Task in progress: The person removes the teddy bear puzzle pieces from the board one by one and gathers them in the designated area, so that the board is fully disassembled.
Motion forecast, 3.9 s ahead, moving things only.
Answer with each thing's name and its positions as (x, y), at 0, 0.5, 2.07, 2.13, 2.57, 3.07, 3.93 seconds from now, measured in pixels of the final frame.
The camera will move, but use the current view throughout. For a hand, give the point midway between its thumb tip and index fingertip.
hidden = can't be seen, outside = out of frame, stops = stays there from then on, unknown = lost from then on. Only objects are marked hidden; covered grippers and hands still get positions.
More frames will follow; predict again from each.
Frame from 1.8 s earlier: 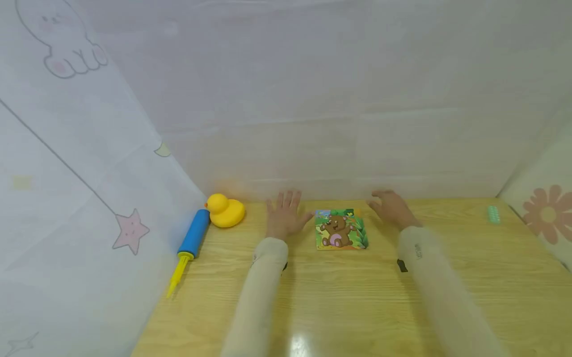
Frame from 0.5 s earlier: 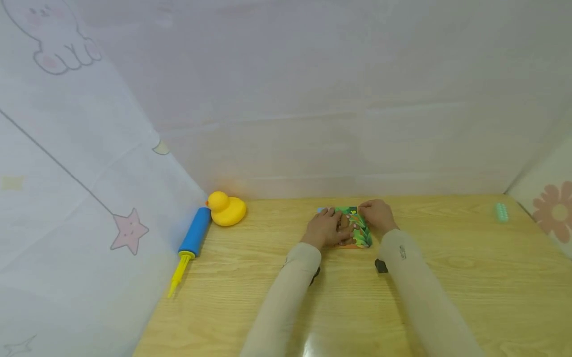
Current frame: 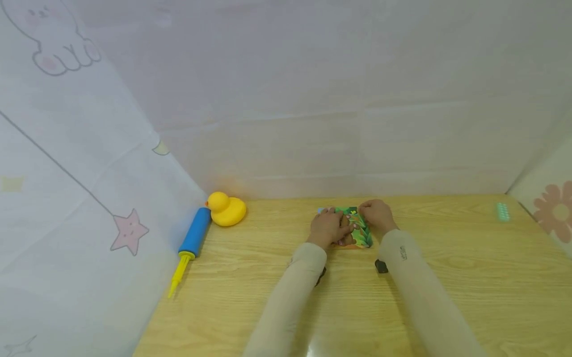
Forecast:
green puzzle corner piece with yellow motif: (356, 213) (355, 213) (356, 213) (356, 213) (373, 207) (406, 211) (443, 218)
right hand: (353, 210) (353, 209) (352, 207) (353, 207) (371, 201) (402, 201) (439, 209)

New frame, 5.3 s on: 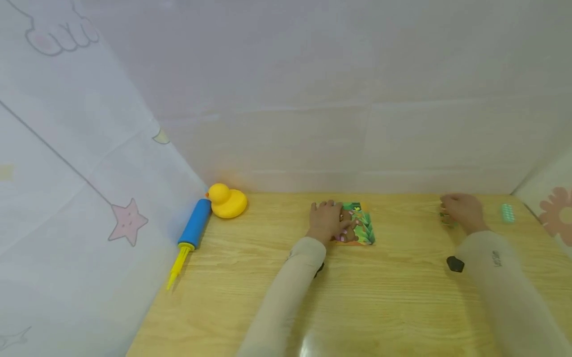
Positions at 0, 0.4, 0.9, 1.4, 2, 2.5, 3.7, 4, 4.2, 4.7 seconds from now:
green and brown puzzle edge piece: (346, 208) (346, 208) (346, 208) (346, 208) (344, 209) (344, 208) (358, 204) (376, 204) (386, 204) (421, 207)
right hand: (434, 198) (393, 195) (360, 202) (350, 209) (353, 213) (345, 210) (360, 201) (377, 200) (385, 201) (422, 204)

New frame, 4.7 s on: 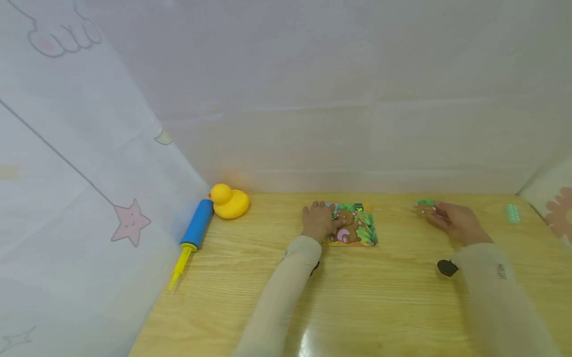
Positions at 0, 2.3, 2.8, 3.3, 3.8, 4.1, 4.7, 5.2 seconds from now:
right hand: (425, 203) (435, 202) (401, 201) (368, 200) (346, 205) (335, 212) stops

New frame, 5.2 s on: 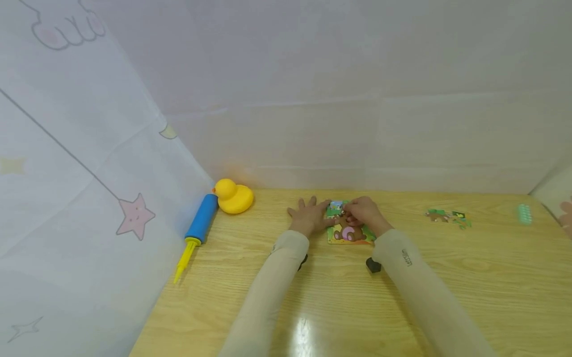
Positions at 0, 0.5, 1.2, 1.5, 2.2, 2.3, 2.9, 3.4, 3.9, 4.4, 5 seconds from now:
blue and green puzzle corner piece: (336, 208) (336, 208) (342, 206) (363, 202) (399, 204) (400, 207) (402, 211) (402, 213) (402, 213) hidden hidden
right hand: (337, 211) (336, 211) (344, 205) (362, 201) (396, 202) (399, 205) (401, 209) (404, 209) (402, 208) (376, 206) (365, 210)

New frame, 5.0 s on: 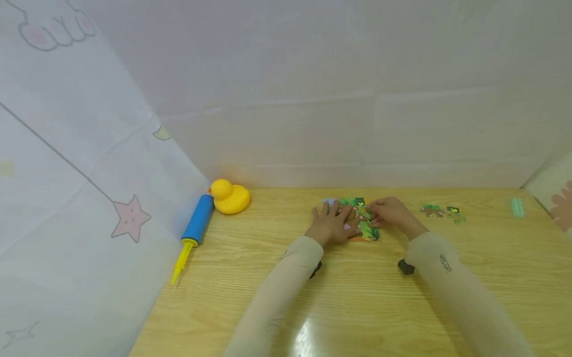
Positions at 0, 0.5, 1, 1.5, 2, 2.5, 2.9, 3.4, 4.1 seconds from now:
puzzle piece with bear paw and leaves: (366, 218) (366, 218) (366, 218) (366, 217) (364, 216) (366, 214) (371, 213) (390, 212) (420, 222)
right hand: (361, 208) (361, 208) (362, 207) (362, 206) (359, 208) (363, 206) (370, 204) (386, 204) (413, 213)

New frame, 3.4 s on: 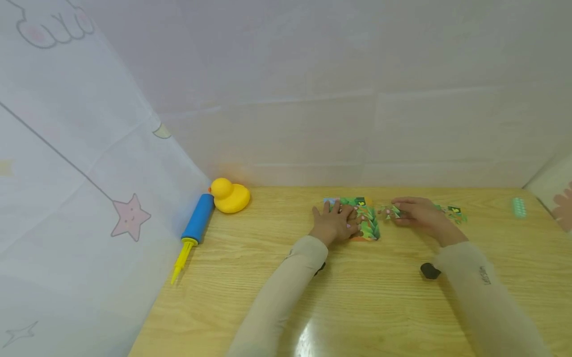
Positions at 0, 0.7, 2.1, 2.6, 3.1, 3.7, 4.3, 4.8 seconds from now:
puzzle piece with bear paw and leaves: (391, 212) (420, 222) (461, 232) stops
right hand: (387, 203) (414, 213) (460, 224) (477, 223) (464, 215) (411, 202) (361, 207) (348, 212)

